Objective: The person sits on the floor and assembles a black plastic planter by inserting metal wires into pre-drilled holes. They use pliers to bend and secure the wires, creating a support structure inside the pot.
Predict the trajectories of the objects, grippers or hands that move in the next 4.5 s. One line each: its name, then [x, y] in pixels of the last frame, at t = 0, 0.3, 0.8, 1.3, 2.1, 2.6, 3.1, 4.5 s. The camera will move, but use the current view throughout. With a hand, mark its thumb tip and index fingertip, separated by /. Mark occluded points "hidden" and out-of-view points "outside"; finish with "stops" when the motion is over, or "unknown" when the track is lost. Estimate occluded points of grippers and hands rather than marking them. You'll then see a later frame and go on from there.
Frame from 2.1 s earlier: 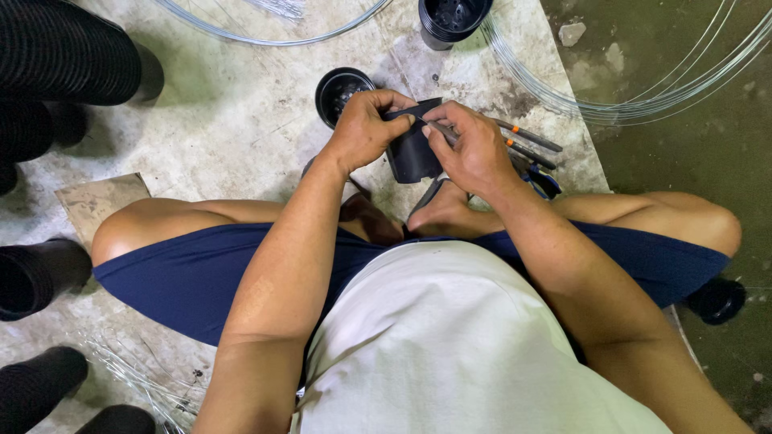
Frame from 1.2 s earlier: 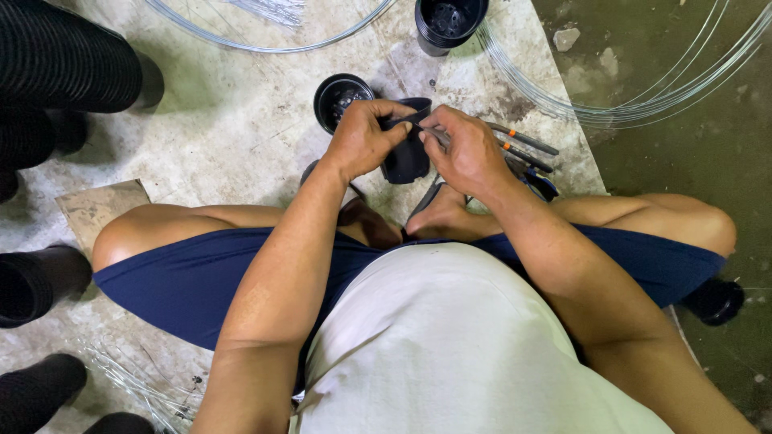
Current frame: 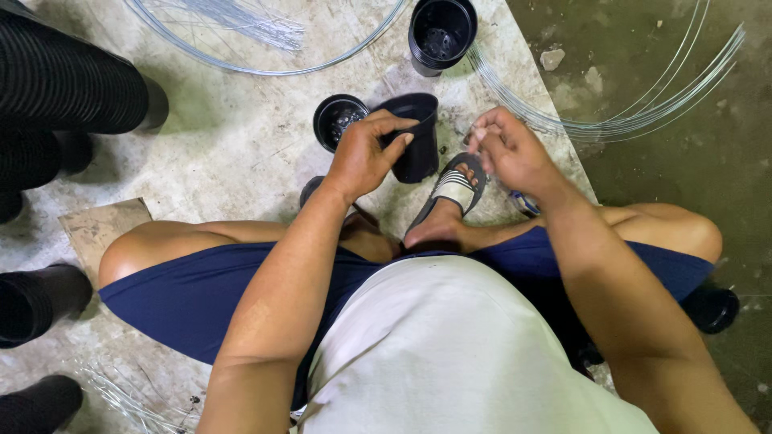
black plastic pot: [410, 135] [417, 123] [422, 137] [425, 126] [430, 127] [428, 127] [407, 112] [396, 114]
small metal awl: [479, 140] [468, 132] [475, 116] [475, 127] [479, 124] [476, 123] [444, 138] [434, 146]
left hand: [407, 141]/[414, 124] [447, 164]/[448, 151] [388, 127]/[387, 113] [393, 123]/[390, 131] [422, 177]/[424, 165] [420, 174]/[422, 166] [407, 127]/[405, 123] [411, 145]/[417, 126]
right hand: [479, 133]/[475, 130] [446, 129]/[452, 118] [460, 110]/[452, 111] [455, 128]/[454, 123] [460, 127]/[457, 114] [460, 128]/[456, 117] [436, 139]/[437, 130] [425, 149]/[431, 137]

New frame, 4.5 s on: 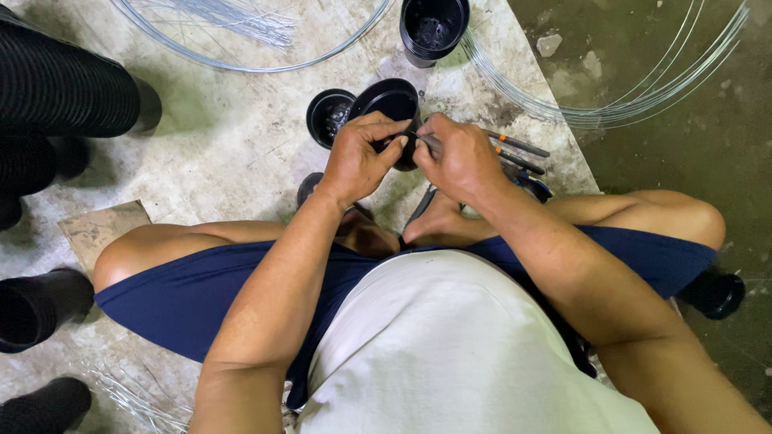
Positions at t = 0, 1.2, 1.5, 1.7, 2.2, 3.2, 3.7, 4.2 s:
black plastic pot: [388, 111] [438, 197] [424, 144] [407, 137] [399, 137] [448, 11] [440, 21] [440, 21]
black plastic pot: [330, 117] [330, 117] [330, 117] [330, 117] [330, 117] [342, 121] [328, 108] [401, 128]
small metal awl: [428, 142] [463, 179] [455, 172] [439, 169] [437, 166] [508, 59] [457, 152] [455, 146]
left hand: [404, 142]/[409, 123] [439, 186]/[447, 173] [431, 176]/[433, 163] [426, 173]/[429, 157] [417, 170]/[425, 156] [369, 151]/[357, 142] [351, 133]/[350, 128] [380, 106]/[383, 110]
right hand: [419, 145]/[425, 133] [456, 189]/[459, 178] [454, 180]/[455, 165] [437, 175]/[445, 164] [437, 171]/[445, 171] [491, 55]/[491, 51] [442, 156]/[439, 152] [431, 155]/[439, 128]

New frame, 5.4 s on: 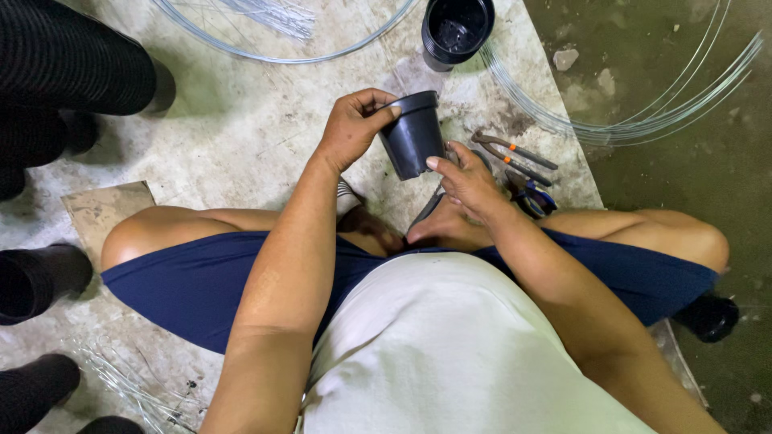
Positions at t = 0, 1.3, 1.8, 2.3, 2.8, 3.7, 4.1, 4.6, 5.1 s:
black plastic pot: [411, 134] [411, 138] [411, 147] [410, 149] [407, 153] [404, 153] [408, 150] [409, 109] [430, 156]
small metal awl: [454, 158] hidden [440, 136] [439, 138] [437, 137] [430, 146] [442, 141] [473, 130] [474, 118]
left hand: [397, 110]/[399, 106] [398, 114]/[399, 110] [408, 124]/[409, 118] [409, 124]/[409, 120] [406, 127]/[408, 124] [411, 141]/[414, 134] [413, 146]/[419, 132] [424, 147]/[429, 133] [404, 132]/[405, 127]
right hand: [431, 162]/[434, 144] [445, 153]/[445, 144] [426, 135]/[427, 121] [423, 137]/[426, 122] [424, 139]/[424, 126] [422, 150]/[430, 138] [433, 149]/[435, 140] [451, 126]/[456, 122] [455, 123]/[452, 119]

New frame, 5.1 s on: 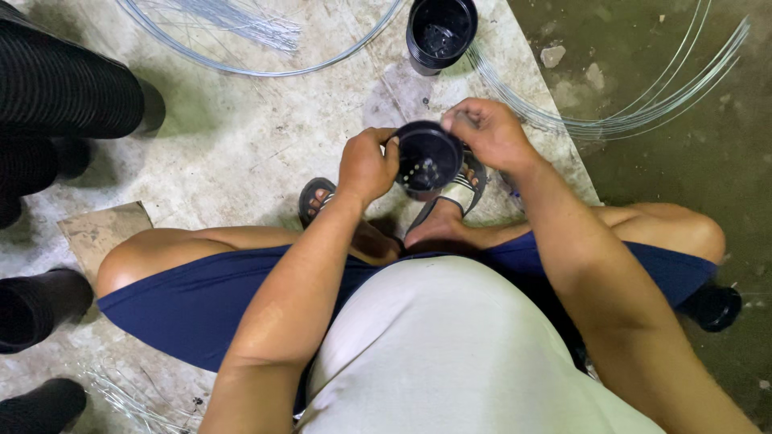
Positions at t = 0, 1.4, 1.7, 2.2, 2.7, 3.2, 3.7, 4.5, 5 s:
black plastic pot: [426, 159] [420, 130] [421, 131] [419, 132] [407, 132] [407, 134] [398, 143] [399, 160] [416, 22]
small metal awl: [468, 118] [464, 116] [463, 117] [461, 117] [437, 147] [425, 150] [427, 154] [433, 173] [461, 172]
left hand: [398, 137]/[399, 131] [418, 168]/[418, 162] [419, 171]/[419, 165] [416, 171]/[417, 165] [402, 139]/[401, 132] [401, 139]/[401, 130] [404, 142]/[406, 134] [407, 176]/[415, 165] [414, 84]/[422, 71]
right hand: [449, 124]/[446, 120] [448, 121]/[448, 123] [448, 121]/[445, 120] [444, 122]/[443, 123] [428, 147]/[430, 139] [416, 148]/[419, 138] [416, 149]/[423, 142] [420, 175]/[421, 170] [483, 164]/[481, 163]

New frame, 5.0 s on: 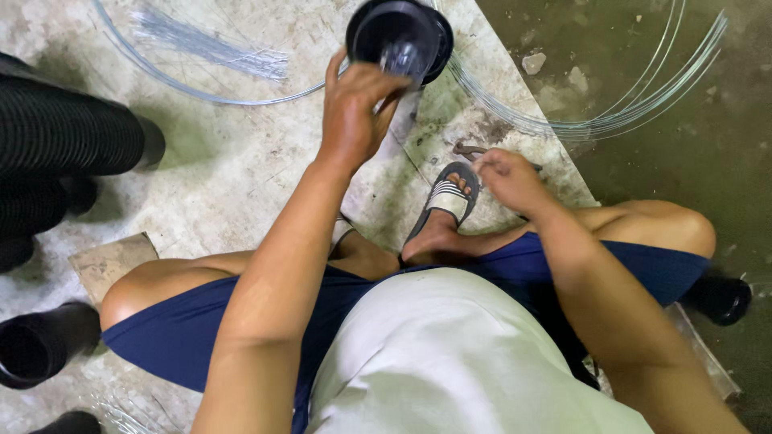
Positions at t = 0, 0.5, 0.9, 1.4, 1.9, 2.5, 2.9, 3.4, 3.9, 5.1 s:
black plastic pot: [393, 42] [419, 53] [415, 57] [344, 101] [335, 128] [352, 121] [348, 107] stops
small metal awl: [448, 179] [476, 173] [462, 173] [437, 129] [448, 108] [455, 123] stops
blue and cream handled pliers: [522, 199] [522, 199] [522, 199] [522, 199] [522, 199] [522, 199] [522, 199] hidden hidden [526, 179]
single metal wire strand: hidden hidden hidden hidden hidden hidden [576, 131] [579, 102] [413, 169] [411, 189]
left hand: [398, 100]/[404, 87] [414, 69]/[373, 41] [396, 75]/[386, 70] [334, 123]/[331, 119] [331, 141]/[313, 138] [353, 136]/[306, 105] [367, 130]/[334, 89] [443, 111]/[417, 65] [347, 33]/[346, 5] [384, 68]/[402, 43]
right hand: [476, 171]/[474, 170] [458, 191]/[462, 189] [456, 194]/[457, 189] [429, 152]/[430, 145] [440, 136]/[448, 128] [512, 128]/[507, 126] [531, 100]/[531, 94] [499, 118]/[498, 113] [457, 173]/[458, 150] [542, 196]/[551, 189]

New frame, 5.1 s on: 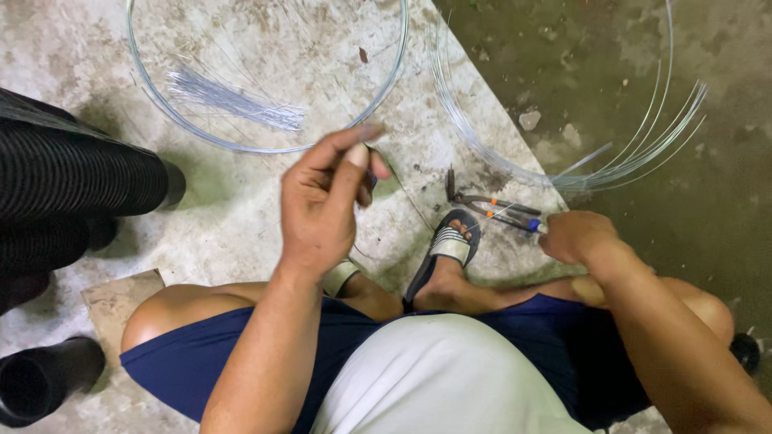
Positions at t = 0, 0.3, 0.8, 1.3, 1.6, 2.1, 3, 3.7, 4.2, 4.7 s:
blue and cream handled pliers: [528, 223] [560, 235] [579, 311] [582, 323] [577, 321] [563, 322] [526, 285] [647, 212] [682, 165] [636, 141]
single metal wire strand: [392, 257] [468, 226] [464, 275] [468, 289] [463, 291] [449, 259] [484, 223] [461, 230] [450, 235] [437, 232]
left hand: [360, 149]/[378, 124] [419, 211]/[444, 177] [478, 283]/[501, 257] [489, 300]/[512, 274] [486, 299]/[511, 268] [502, 290]/[510, 262] [469, 247]/[476, 219] [345, 165]/[355, 146] [320, 168]/[330, 157] [259, 153]/[268, 145]
right hand: [545, 241]/[554, 232] [556, 257]/[578, 244] [574, 326]/[605, 297] [579, 341]/[614, 327] [575, 336]/[615, 326] [565, 347]/[599, 317] [524, 315]/[495, 307] [622, 214]/[628, 213] [637, 165]/[655, 154] [612, 138]/[620, 135]

